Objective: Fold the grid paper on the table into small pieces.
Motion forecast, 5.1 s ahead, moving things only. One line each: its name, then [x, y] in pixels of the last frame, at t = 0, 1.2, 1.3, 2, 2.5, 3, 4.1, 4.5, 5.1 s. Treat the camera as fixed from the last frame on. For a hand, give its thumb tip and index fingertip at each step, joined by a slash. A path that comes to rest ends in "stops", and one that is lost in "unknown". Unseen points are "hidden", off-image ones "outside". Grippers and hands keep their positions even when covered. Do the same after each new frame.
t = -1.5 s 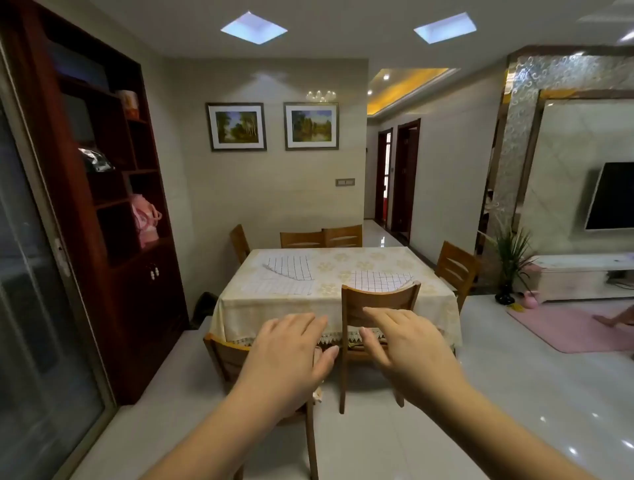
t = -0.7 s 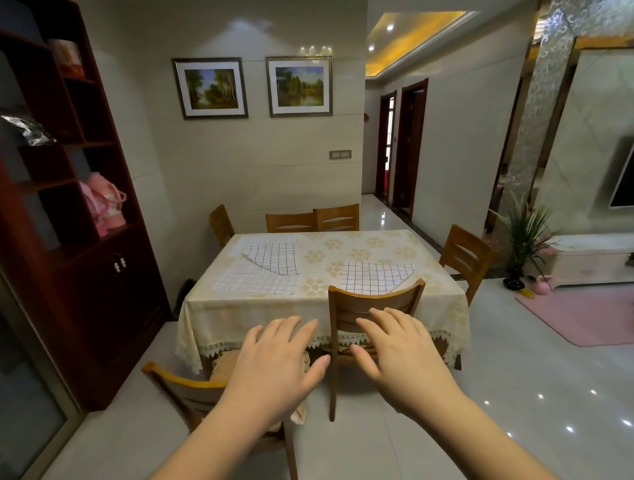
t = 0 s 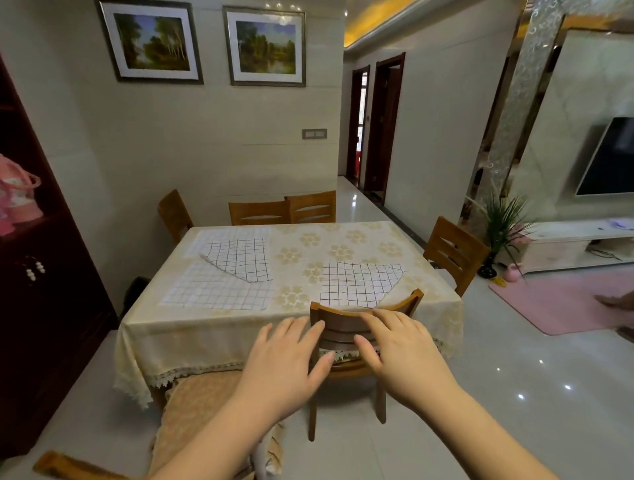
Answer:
left hand: [333, 349]/[325, 311] [360, 264]/[353, 257] [357, 260]/[351, 253] [362, 261]/[354, 253] [371, 282]/[363, 279] [370, 289]/[355, 287] [345, 283]/[335, 277] [341, 288]/[333, 287] [337, 283]/[335, 288]
right hand: [358, 335]/[360, 318] [373, 266]/[373, 266] [371, 262]/[369, 258] [371, 260]/[369, 254] [375, 265]/[369, 261] [370, 272]/[364, 268] [377, 284]/[372, 276] [379, 286]/[376, 278] [377, 276]/[378, 279]

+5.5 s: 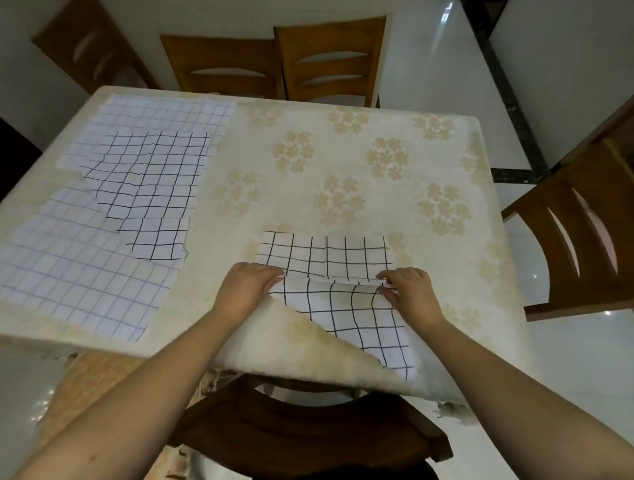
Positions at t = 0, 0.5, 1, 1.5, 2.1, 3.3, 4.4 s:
white paper with black grid: [337, 289] [332, 280] [310, 283] [315, 316] [327, 284] stops
left hand: [283, 272]/[280, 276] [248, 244]/[247, 245] [220, 236]/[215, 241] [240, 257]/[242, 258] [265, 233]/[267, 233] [301, 260]/[302, 244] [296, 272]/[292, 247]
right hand: [382, 291]/[381, 280] [386, 255]/[392, 254] [401, 243]/[402, 242] [413, 264]/[403, 278] [397, 242]/[390, 245] [348, 259]/[353, 241] [363, 278]/[374, 257]

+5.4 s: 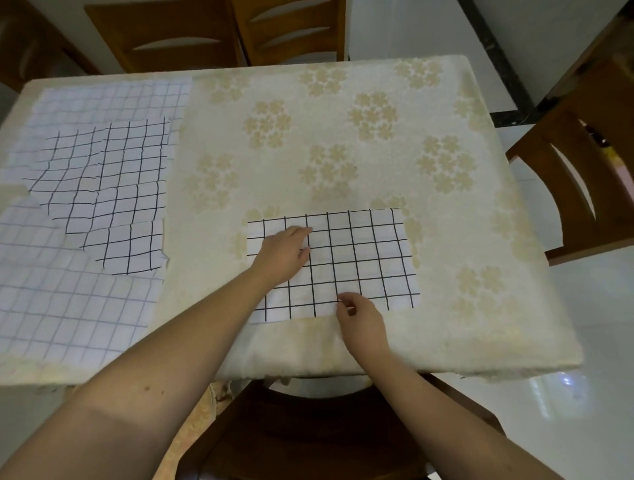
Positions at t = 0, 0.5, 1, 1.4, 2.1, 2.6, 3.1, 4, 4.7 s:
white paper with black grid: [332, 264] [329, 266] [328, 262] [319, 262] [308, 283] [307, 283] [302, 284] [299, 285] [319, 291]
left hand: [306, 246]/[310, 225] [313, 220]/[311, 213] [317, 212]/[310, 214] [297, 212]/[296, 213] [258, 276]/[256, 277] [259, 266]/[254, 254] [246, 267]/[252, 260] [237, 260]/[240, 261] [276, 258]/[270, 239]
right hand: [341, 304]/[339, 295] [338, 322]/[330, 318] [333, 309]/[326, 310] [347, 301]/[344, 303] [367, 278]/[362, 284] [362, 276]/[372, 273] [363, 277]/[363, 264] [360, 259]/[359, 260] [359, 252]/[368, 232]

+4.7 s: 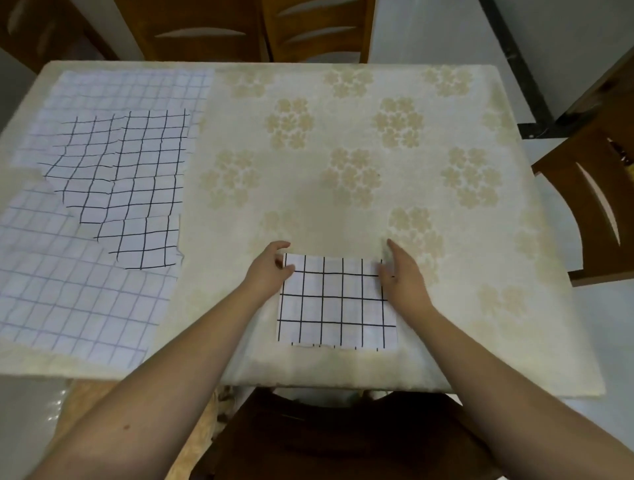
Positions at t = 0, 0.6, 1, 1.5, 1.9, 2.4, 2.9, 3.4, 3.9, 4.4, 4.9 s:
white paper with black grid: [336, 301] [336, 300] [334, 301] [334, 302] [336, 300] [368, 304] [368, 305] [365, 305] [361, 305] [375, 300] [378, 335]
left hand: [293, 264]/[288, 243] [292, 268]/[293, 251] [295, 261]/[287, 248] [288, 284]/[284, 280] [297, 288]/[295, 278] [368, 282]/[364, 277] [340, 292]/[333, 287] [340, 297]/[338, 292] [339, 288]/[341, 280] [351, 305]/[348, 295] [336, 327]/[334, 313]
right hand: [380, 264]/[389, 243] [329, 299]/[344, 265] [363, 302]/[382, 271] [351, 312]/[356, 286] [356, 321]/[352, 304] [406, 290]/[393, 280] [405, 271]/[400, 264] [379, 259]/[384, 251] [378, 275]/[376, 264] [406, 275]/[413, 282] [425, 320]/[420, 317]

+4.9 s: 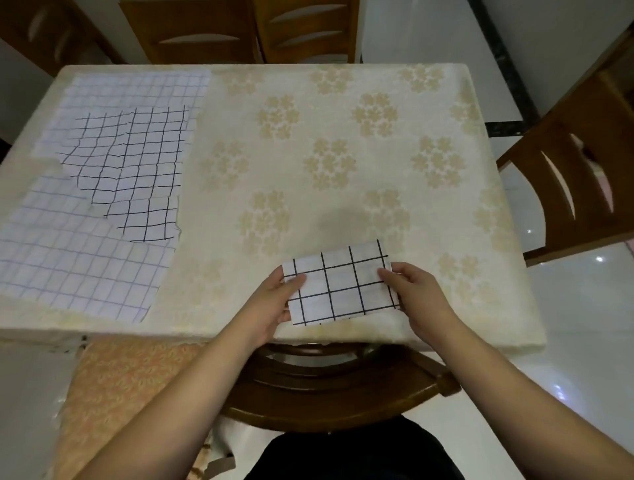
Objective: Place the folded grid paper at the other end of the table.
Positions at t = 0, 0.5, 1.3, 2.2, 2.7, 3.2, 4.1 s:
white paper with black grid: [340, 284] [340, 324] [503, 455] outside outside outside outside
left hand: [305, 276]/[305, 269] [303, 305]/[303, 289] [452, 399]/[457, 397] outside outside outside outside
right hand: [375, 267]/[376, 271] [384, 330]/[385, 322] outside outside outside outside outside

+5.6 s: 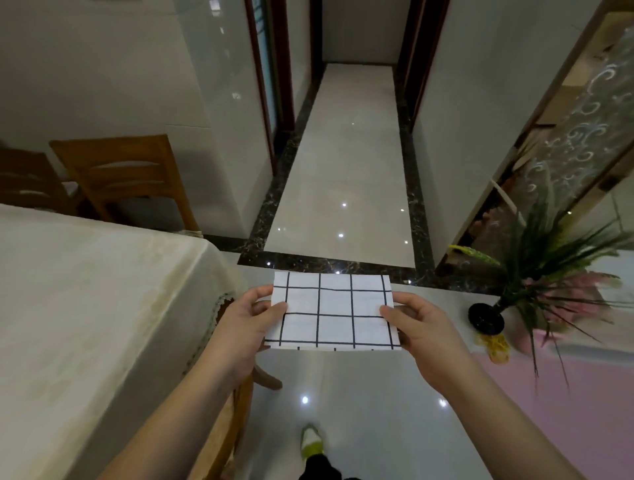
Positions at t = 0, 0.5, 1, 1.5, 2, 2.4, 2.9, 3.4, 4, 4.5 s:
white paper with black grid: [333, 311] [310, 242] [303, 199] [259, 192] [206, 204] [178, 227] [158, 254] [155, 268] [155, 266] [152, 273]
left hand: [286, 302]/[283, 285] [273, 244]/[270, 233] [271, 203]/[269, 200] [231, 202]/[226, 201] [179, 219]/[175, 217] [153, 242]/[153, 246] [133, 274]/[130, 282] [130, 290]/[117, 297] [151, 271]/[131, 269] [151, 282]/[119, 289]
right hand: [382, 308]/[381, 295] [347, 235]/[346, 227] [329, 189]/[328, 185] [280, 180]/[276, 177] [224, 190]/[220, 190] [193, 212]/[191, 215] [167, 234]/[169, 237] [167, 246]/[165, 246] [155, 260]/[146, 258] [159, 263]/[150, 253]

